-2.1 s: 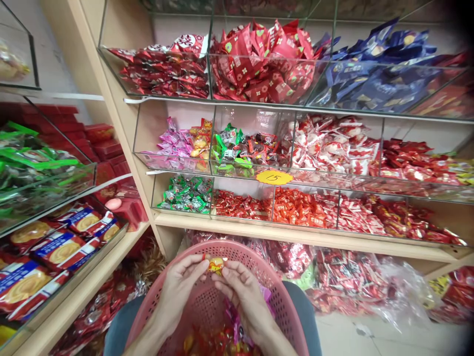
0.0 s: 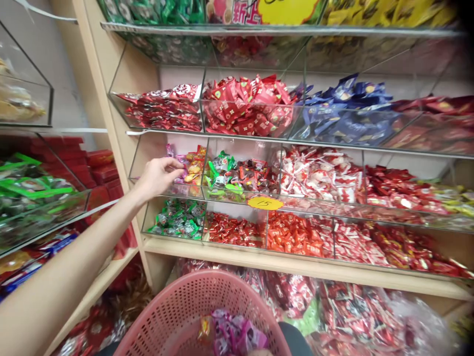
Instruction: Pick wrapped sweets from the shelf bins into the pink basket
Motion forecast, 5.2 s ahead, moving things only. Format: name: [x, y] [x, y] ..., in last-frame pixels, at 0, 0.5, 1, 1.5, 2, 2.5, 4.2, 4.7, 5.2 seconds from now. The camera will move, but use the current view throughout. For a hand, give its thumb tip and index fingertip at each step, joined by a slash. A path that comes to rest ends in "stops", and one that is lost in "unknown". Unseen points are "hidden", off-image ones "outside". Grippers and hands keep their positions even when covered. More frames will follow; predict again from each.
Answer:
yellow sweet in clear red-edged wrapper: hidden [196, 168] [196, 212] [214, 288] [214, 293] [208, 320] hidden hidden hidden
yellow sweet in clear red-edged wrapper: hidden hidden hidden hidden hidden hidden hidden [194, 168] [194, 245]
left hand: [185, 171]/[184, 170] [196, 168]/[195, 167] [189, 215]/[190, 213] [208, 287]/[211, 275] [208, 283]/[207, 286] [213, 306]/[215, 304] [187, 179]/[187, 179] [196, 171]/[193, 172] [199, 253]/[203, 236]

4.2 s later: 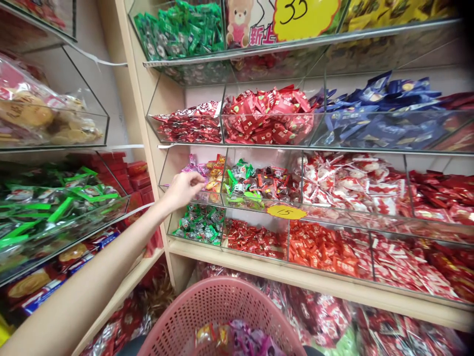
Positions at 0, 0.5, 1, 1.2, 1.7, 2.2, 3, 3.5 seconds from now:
yellow sweet in clear red-edged wrapper: hidden [213, 177] [213, 251] [231, 292] [227, 310] [226, 308] [230, 313] [212, 328]
left hand: [206, 187]/[207, 187] [215, 180]/[212, 180] [218, 259]/[222, 242] [231, 303]/[236, 268] [221, 300]/[225, 295] [220, 297]/[218, 302] [224, 313]/[225, 306] [218, 320]/[216, 322]

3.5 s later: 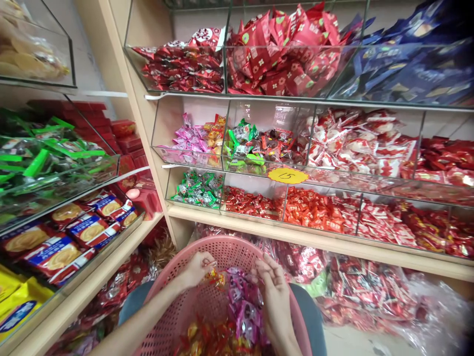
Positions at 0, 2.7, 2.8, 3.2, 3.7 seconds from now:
yellow sweet in clear red-edged wrapper: hidden [201, 185] [209, 208] [226, 270] [223, 276]
left hand: [217, 268]/[215, 269] [193, 184]/[196, 187] [200, 206]/[202, 207] [220, 265]/[220, 266] [217, 267]/[211, 273]

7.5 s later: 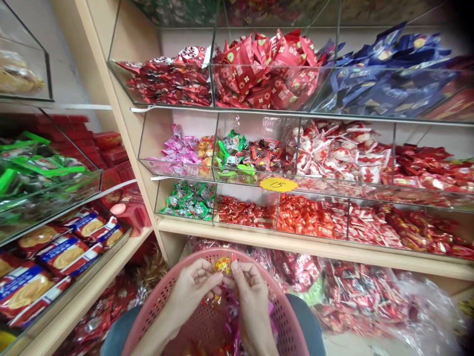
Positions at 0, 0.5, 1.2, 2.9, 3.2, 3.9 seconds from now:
yellow sweet in clear red-edged wrapper: [224, 265] [224, 280] [210, 338] hidden hidden hidden
yellow sweet in clear red-edged wrapper: hidden hidden hidden hidden [202, 147] [197, 212]
left hand: [224, 276]/[220, 280] [218, 288]/[215, 303] [208, 342]/[211, 338] [205, 143]/[194, 147] [208, 147]/[196, 148] [197, 219]/[194, 212]
right hand: [234, 264]/[234, 270] [235, 271]/[235, 279] [225, 330]/[226, 335] unknown

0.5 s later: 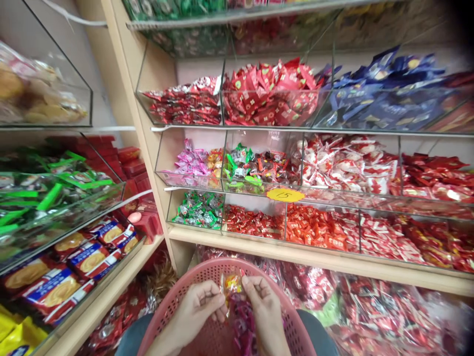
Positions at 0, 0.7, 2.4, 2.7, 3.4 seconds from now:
yellow sweet in clear red-edged wrapper: [233, 284] [219, 341] hidden hidden hidden
yellow sweet in clear red-edged wrapper: hidden hidden hidden [211, 156] [208, 217]
left hand: [227, 292]/[224, 307] [218, 345]/[220, 342] [214, 152]/[204, 156] [217, 156]/[206, 157] [208, 223]/[204, 217]
right hand: [243, 275]/[244, 284] [234, 334]/[235, 340] unknown

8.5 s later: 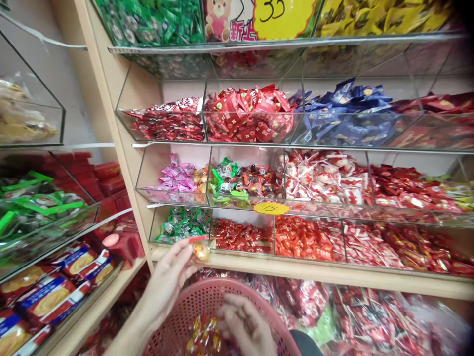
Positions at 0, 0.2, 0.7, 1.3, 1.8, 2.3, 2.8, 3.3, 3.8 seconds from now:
yellow sweet in clear red-edged wrapper: [199, 250] [212, 270] [213, 287] [210, 286] [204, 292] [211, 307] [210, 292] [210, 287] [222, 286]
left hand: [194, 245]/[199, 238] [205, 267]/[210, 256] [206, 281]/[209, 276] [205, 279]/[206, 279] [198, 281]/[199, 282] [199, 302]/[204, 310] [201, 295]/[202, 296] [206, 281]/[207, 282] [214, 293]/[215, 290]
right hand: [228, 305]/[223, 296] [221, 286]/[215, 282] [206, 301]/[212, 285] [207, 302]/[210, 304] [205, 307]/[211, 324] [220, 295]/[209, 307] [219, 295]/[221, 298] [216, 302]/[219, 294] [220, 296]/[225, 289]

